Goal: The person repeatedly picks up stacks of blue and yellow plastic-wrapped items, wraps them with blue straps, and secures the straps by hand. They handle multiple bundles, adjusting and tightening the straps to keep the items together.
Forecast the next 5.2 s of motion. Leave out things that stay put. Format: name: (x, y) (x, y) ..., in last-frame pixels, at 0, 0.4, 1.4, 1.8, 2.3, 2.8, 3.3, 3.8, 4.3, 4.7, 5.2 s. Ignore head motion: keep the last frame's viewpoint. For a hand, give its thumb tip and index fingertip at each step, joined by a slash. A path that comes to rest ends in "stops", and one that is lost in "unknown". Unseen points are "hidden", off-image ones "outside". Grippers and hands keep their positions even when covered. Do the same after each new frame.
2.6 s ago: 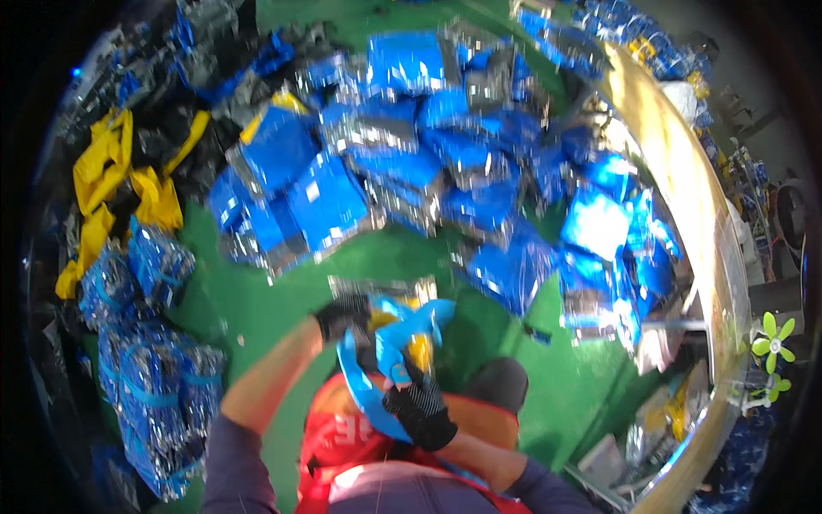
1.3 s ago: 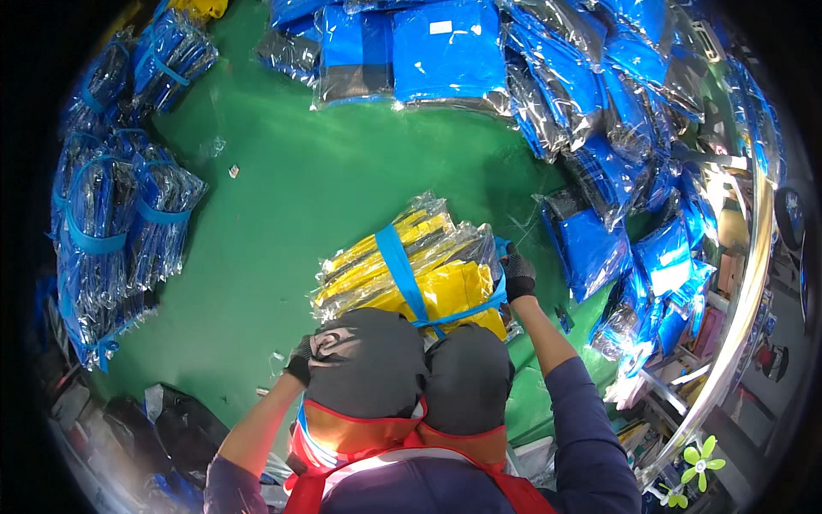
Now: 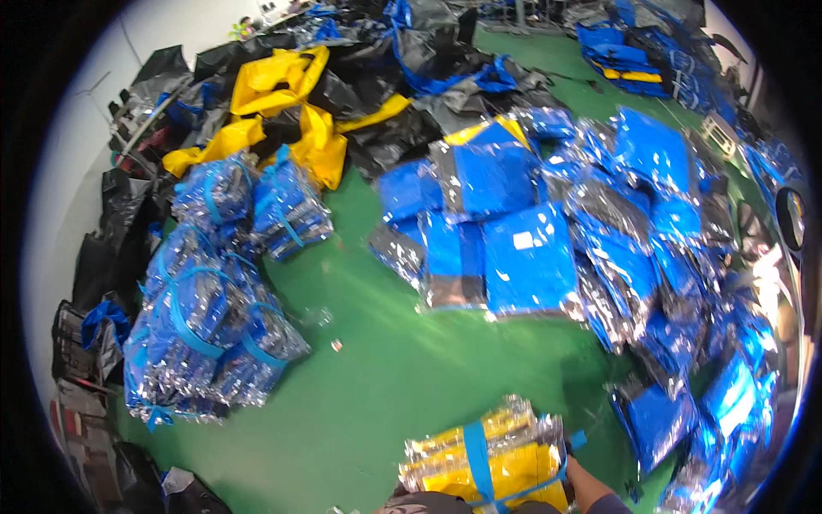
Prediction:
stack of yellow plastic-wrapped items: (485, 465) (483, 445) (476, 467) (480, 445) stops
long blue strap: (482, 473) (494, 444) (487, 481) outside outside outside outside outside outside outside outside
left hand: (414, 463)/(411, 452) (395, 428)/(394, 414) (370, 493)/(362, 490) (353, 509)/(352, 505) (352, 500)/(345, 513) (348, 498)/(351, 490) (373, 478)/(373, 485) (384, 483)/(381, 479) (372, 497)/(366, 497) (369, 499)/(371, 500) (369, 486)/(357, 481)
right hand: (549, 424)/(551, 417) (582, 416)/(575, 405) outside/(550, 481) outside/(536, 486) (587, 477)/(585, 478) (546, 478)/(545, 483) (541, 469)/(558, 462) (539, 463)/(556, 456) (549, 484)/(560, 481) (569, 479)/(562, 492) (539, 471)/(534, 466)

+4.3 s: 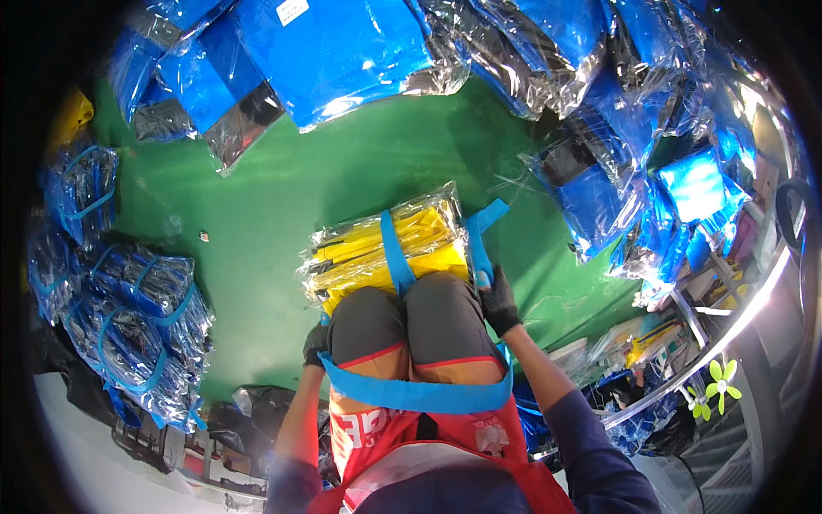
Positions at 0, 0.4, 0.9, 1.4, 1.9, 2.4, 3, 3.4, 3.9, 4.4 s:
long blue strap: (417, 397) (414, 379) (400, 375) (380, 310) (380, 273) (383, 265) (382, 260) (390, 325) (394, 341) (411, 354)
left hand: (334, 325)/(331, 323) (334, 326)/(337, 320) (321, 342)/(311, 337) (368, 268)/(363, 249) (363, 252)/(357, 245) (363, 254)/(364, 243) (370, 250)/(364, 248) (323, 314)/(329, 290) (329, 344)/(327, 340) (330, 277)/(330, 296)
right hand: (476, 278)/(490, 262) (491, 293)/(487, 301) (441, 330)/(436, 315) (348, 241)/(335, 231) (388, 243)/(386, 242) (395, 244)/(380, 236) (389, 234)/(385, 231) (406, 238)/(405, 221) (401, 280)/(406, 266) (407, 374)/(401, 359)

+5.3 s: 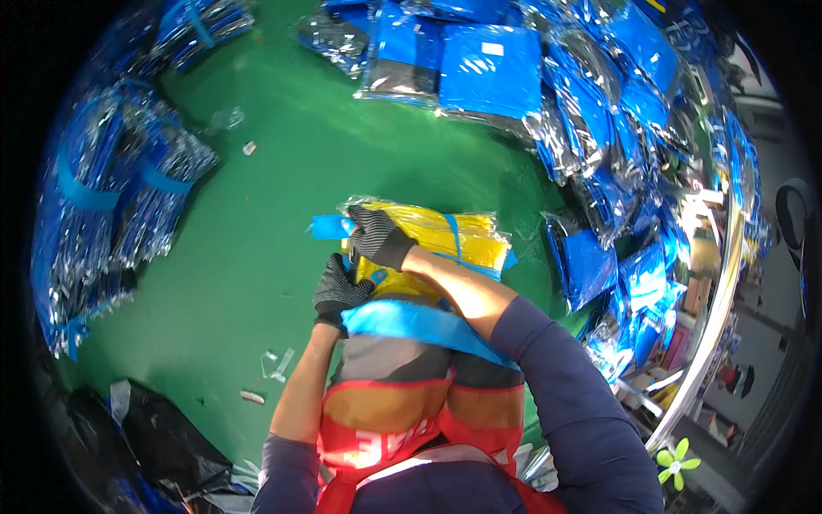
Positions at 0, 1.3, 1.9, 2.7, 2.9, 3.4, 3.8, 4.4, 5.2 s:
stack of yellow plastic-wrapped items: (430, 247) (406, 265) (411, 243) (429, 228) (417, 267) (413, 261) stops
long blue strap: (417, 321) (434, 309) (439, 257) (473, 258) (466, 267) (464, 279) (454, 278) (398, 259) (327, 294)
left hand: (370, 284)/(341, 268) (310, 281)/(313, 283) (336, 275)/(331, 254) (366, 243)/(359, 235) (366, 234)/(353, 233) (352, 269)/(347, 278) (355, 284)/(349, 286) (289, 299)/(298, 300) (346, 279)/(346, 279)
right hand: (348, 228)/(347, 220) (514, 253)/(491, 232) (546, 256)/(549, 236) (511, 269)/(514, 262) (503, 275)/(504, 278) (406, 280)/(402, 269) (390, 274)/(385, 270) (411, 264)/(411, 265) (339, 276)/(334, 271)

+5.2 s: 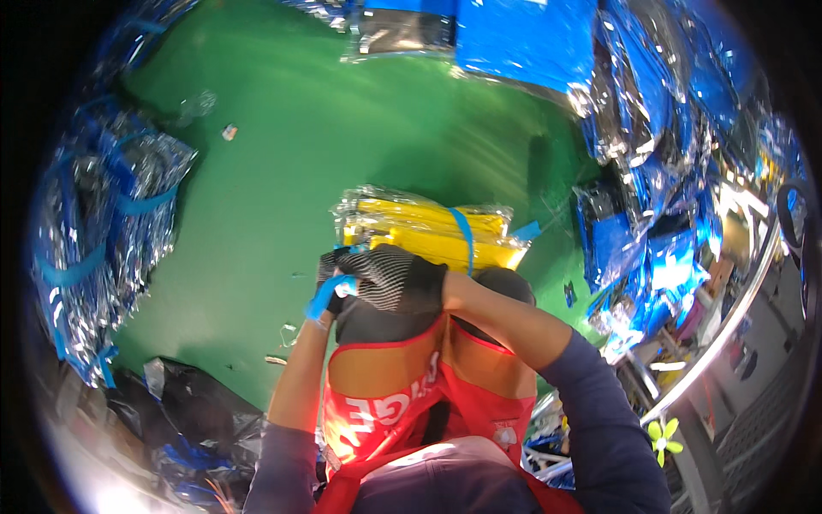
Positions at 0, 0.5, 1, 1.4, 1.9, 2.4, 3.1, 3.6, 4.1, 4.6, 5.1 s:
long blue strap: (337, 285) (398, 224) (443, 235) (455, 280) (413, 268) (349, 243) (350, 300) (357, 287) (362, 267) (331, 241) (368, 288)
left hand: (357, 255)/(358, 252) (375, 258)/(363, 258) (390, 256)/(359, 235) (378, 245)/(348, 237) (357, 231)/(340, 220) (370, 215)/(366, 206) (357, 331)/(357, 323) (374, 323)/(371, 323) (362, 276)/(357, 274) (329, 241)/(329, 247) (347, 342)/(333, 320)
right hand: (344, 290)/(339, 279) (375, 231)/(376, 196) (453, 251)/(460, 248) (444, 300)/(431, 304) (415, 283)/(409, 283) (356, 268)/(363, 269) (356, 251)/(362, 240) (356, 233)/(361, 220) (347, 239)/(357, 235) (346, 259)/(338, 230) (337, 256)/(333, 222)

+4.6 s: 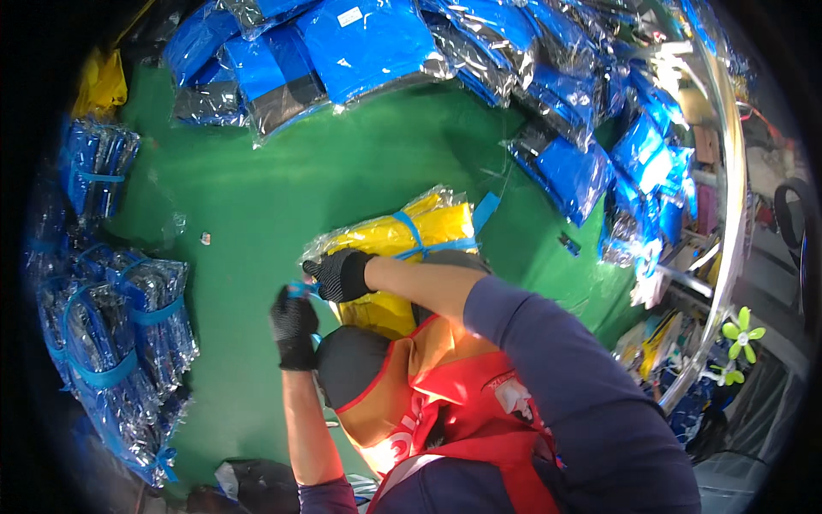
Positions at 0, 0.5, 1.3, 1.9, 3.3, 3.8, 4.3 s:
long blue strap: (306, 288) (342, 311) (356, 300) (370, 298) (408, 301) (366, 262) (421, 273)
left hand: (300, 287)/(305, 293) (330, 357)/(310, 341) (329, 316)/(314, 295) (355, 319)/(345, 305) (405, 318)/(397, 310) (308, 234)/(310, 225) (396, 252)/(388, 229)
right hand: (326, 299)/(312, 279) (314, 298)/(304, 273) (311, 311)/(305, 289) (442, 282)/(430, 258) (422, 287)/(418, 269) (407, 283)/(408, 275) (460, 304)/(452, 299)

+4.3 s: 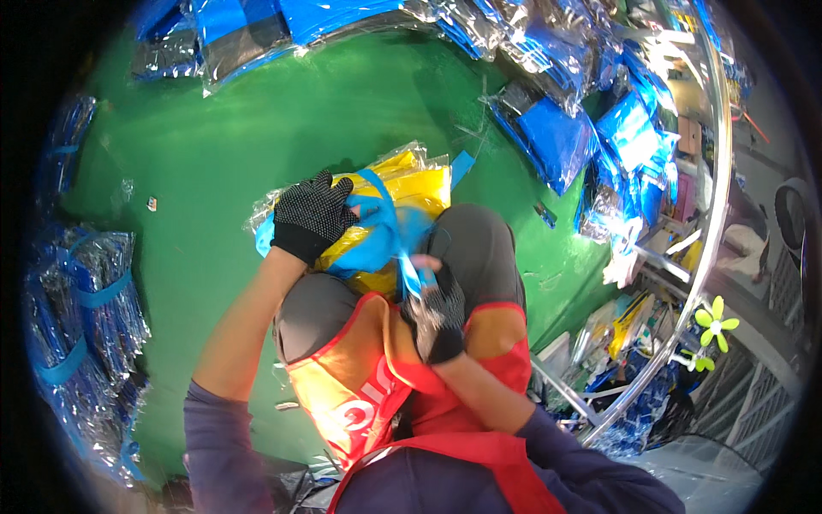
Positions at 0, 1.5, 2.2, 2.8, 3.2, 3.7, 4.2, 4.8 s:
long blue strap: (379, 234) (278, 271) (296, 292) (312, 301) (316, 304) (312, 302) (276, 265) (308, 273)
left hand: (352, 210)/(343, 184) (266, 278)/(261, 273) (271, 290)/(274, 288) (319, 290)/(316, 287) (309, 298)/(320, 306) (287, 323)/(281, 320) (242, 294)/(276, 293) (268, 283)/(273, 277)
right hand: (424, 270)/(415, 264) (351, 252)/(341, 240) (296, 244)/(320, 245) (281, 289)/(285, 282) (282, 287)/(285, 282) (307, 297)/(306, 295) (290, 304)/(287, 311) (286, 280)/(280, 284)

